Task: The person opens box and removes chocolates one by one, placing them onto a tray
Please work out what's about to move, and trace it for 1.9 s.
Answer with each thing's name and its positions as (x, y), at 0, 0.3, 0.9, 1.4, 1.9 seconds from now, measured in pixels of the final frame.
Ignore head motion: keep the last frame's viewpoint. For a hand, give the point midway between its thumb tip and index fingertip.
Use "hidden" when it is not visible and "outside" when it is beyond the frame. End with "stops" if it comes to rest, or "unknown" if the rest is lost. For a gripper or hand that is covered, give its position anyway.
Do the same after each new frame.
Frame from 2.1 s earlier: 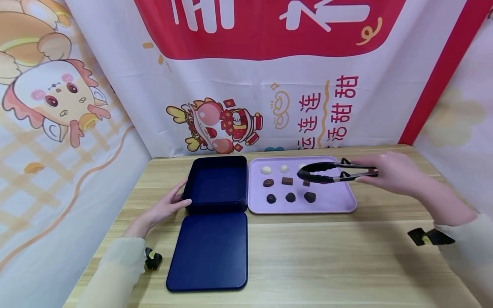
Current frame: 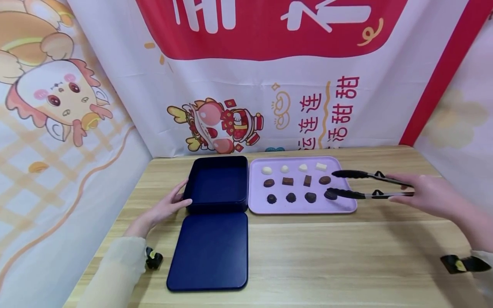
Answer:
black-tipped metal tongs: (379, 186) (383, 180) (394, 175) (395, 179) (395, 182)
right hand: (382, 189) (387, 183) (395, 178) (395, 183) (395, 186)

